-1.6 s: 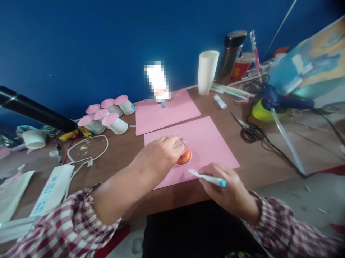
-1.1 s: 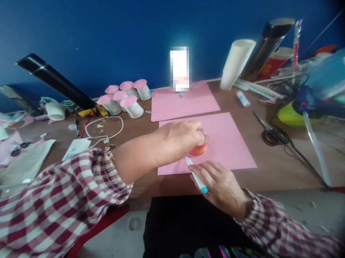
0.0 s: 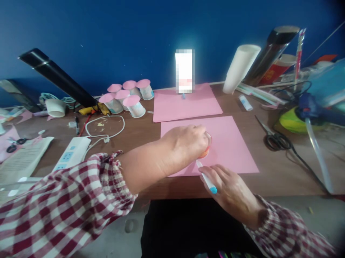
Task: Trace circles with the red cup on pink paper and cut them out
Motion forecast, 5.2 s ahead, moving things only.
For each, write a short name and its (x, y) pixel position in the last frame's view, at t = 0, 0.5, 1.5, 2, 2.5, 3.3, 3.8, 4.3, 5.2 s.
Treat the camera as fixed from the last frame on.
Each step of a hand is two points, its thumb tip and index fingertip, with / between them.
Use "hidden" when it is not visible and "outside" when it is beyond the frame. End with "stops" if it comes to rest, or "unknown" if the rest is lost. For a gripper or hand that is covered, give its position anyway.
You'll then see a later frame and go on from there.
red paper cup: (205, 152) (203, 152) (197, 152) (177, 152) (192, 154) (194, 151) (192, 148) (192, 147) (199, 149)
white marker with blue end: (207, 178) (231, 172) (169, 140) (167, 143) (167, 146) (164, 141) (165, 135) (165, 133) (169, 131)
left hand: (201, 144)/(202, 146) (200, 147)/(205, 150) (211, 168)/(214, 148) (177, 158)/(175, 139) (201, 165)/(209, 146) (204, 170)/(209, 149) (200, 168)/(208, 147) (201, 169)/(208, 148) (214, 169)/(211, 146)
right hand: (210, 178)/(199, 172) (225, 172)/(219, 165) (172, 140)/(174, 144) (173, 146)/(174, 145) (173, 148)/(175, 148) (170, 144)/(171, 144) (171, 139)/(171, 137) (169, 136)/(171, 136) (166, 137)/(176, 136)

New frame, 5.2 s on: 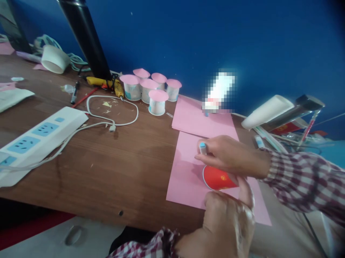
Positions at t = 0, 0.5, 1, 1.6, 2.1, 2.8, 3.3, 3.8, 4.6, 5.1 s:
red paper cup: (220, 178) (219, 180) (218, 183) (216, 182) (223, 176) (227, 142) (271, 172) (269, 195) (256, 183) (255, 184)
white marker with blue end: (203, 150) (198, 154) (194, 162) (209, 163) (307, 199) (311, 206) (281, 210) (297, 193) (276, 177) (276, 178)
left hand: (235, 210)/(239, 182) (234, 217)/(241, 196) (240, 222)/(243, 199) (243, 230)/(243, 200) (227, 200)/(238, 174) (230, 147)/(223, 142) (268, 188)/(277, 183) (268, 224)/(302, 220) (234, 238)/(235, 224) (232, 234)/(233, 223)
right hand: (198, 155)/(210, 158) (192, 159)/(207, 161) (192, 167)/(202, 168) (201, 172)/(207, 174) (299, 200)/(290, 189) (297, 212)/(290, 197) (273, 222)/(265, 201) (268, 215)/(281, 186) (252, 194)/(263, 174) (251, 196)/(261, 175)

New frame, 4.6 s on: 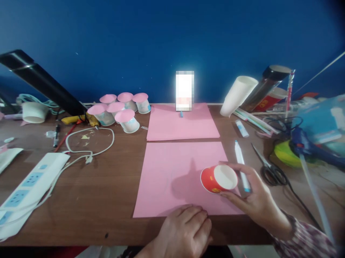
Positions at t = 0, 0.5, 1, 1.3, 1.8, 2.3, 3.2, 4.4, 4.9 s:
red paper cup: (219, 179) (218, 181) (219, 179) (219, 180) (222, 180) (226, 177) (216, 177) stops
white marker with blue end: (241, 166) (242, 168) (242, 167) (241, 167) (242, 168) (245, 167) (205, 146) (186, 163) (188, 162)
left hand: (211, 237)/(211, 222) (209, 232)/(209, 222) (209, 231)/(210, 221) (209, 230)/(210, 222) (220, 227)/(225, 213) (244, 217)/(248, 194) (236, 210)/(242, 192) stops
right hand: (223, 188)/(229, 166) (222, 191)/(228, 168) (223, 190)/(230, 168) (222, 192)/(230, 168) (222, 191)/(228, 167) (230, 187)/(230, 167) (202, 143)/(204, 150) (184, 172)/(191, 172) (186, 171)/(192, 170)

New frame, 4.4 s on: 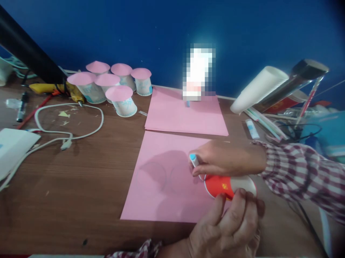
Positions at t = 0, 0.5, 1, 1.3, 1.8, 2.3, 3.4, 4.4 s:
red paper cup: (227, 186) (228, 186) (229, 184) (229, 183) (229, 184) (228, 183) (228, 184) (247, 185)
white marker with blue end: (196, 163) (198, 163) (202, 156) (201, 157) (212, 151) (230, 148) (223, 151) (279, 193)
left hand: (253, 227)/(259, 205) (253, 227)/(260, 206) (252, 227)/(261, 205) (253, 227)/(261, 205) (253, 225)/(261, 205) (252, 220)/(260, 204) (253, 215)/(258, 202) (249, 220)/(273, 205)
right hand: (193, 175)/(200, 174) (196, 174)/(201, 172) (198, 162)/(202, 167) (199, 164)/(205, 170) (210, 154)/(211, 159) (227, 146)/(224, 149) (223, 149)/(224, 155) (276, 194)/(269, 190)

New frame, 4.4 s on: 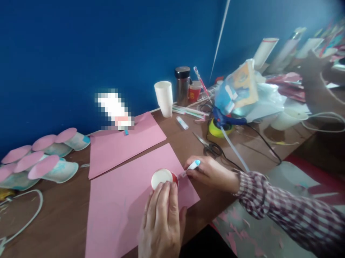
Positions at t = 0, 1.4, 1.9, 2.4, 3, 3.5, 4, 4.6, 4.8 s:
red paper cup: (164, 179) hidden hidden (164, 177) (168, 179) (168, 185) stops
white marker with blue end: (190, 168) (181, 155) (180, 155) (182, 158) (197, 179) (198, 207) (196, 173) (192, 173) (194, 176)
right hand: (187, 171)/(186, 171) (180, 155)/(178, 157) (179, 156)/(177, 158) (180, 160)/(178, 161) (195, 181)/(192, 179) (196, 209)/(192, 208) (194, 175)/(192, 177) (190, 175)/(189, 175) (191, 178)/(190, 178)

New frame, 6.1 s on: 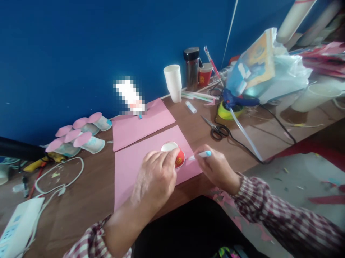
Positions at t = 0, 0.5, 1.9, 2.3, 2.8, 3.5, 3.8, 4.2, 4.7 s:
red paper cup: (174, 153) (176, 160) (172, 166) stops
white marker with blue end: (200, 156) (206, 159) (162, 184) (164, 187) (165, 194) (165, 189) (163, 187) (162, 186) (167, 187)
left hand: (171, 165)/(181, 151) (167, 160)/(182, 155) (164, 169)/(173, 166) stops
right hand: (199, 156)/(196, 157) (205, 161)/(201, 159) (163, 179)/(163, 179) (165, 183)/(163, 178) (164, 191)/(161, 185) (163, 183)/(162, 176) (162, 181)/(162, 178) (163, 179)/(162, 177) (166, 182)/(164, 180)

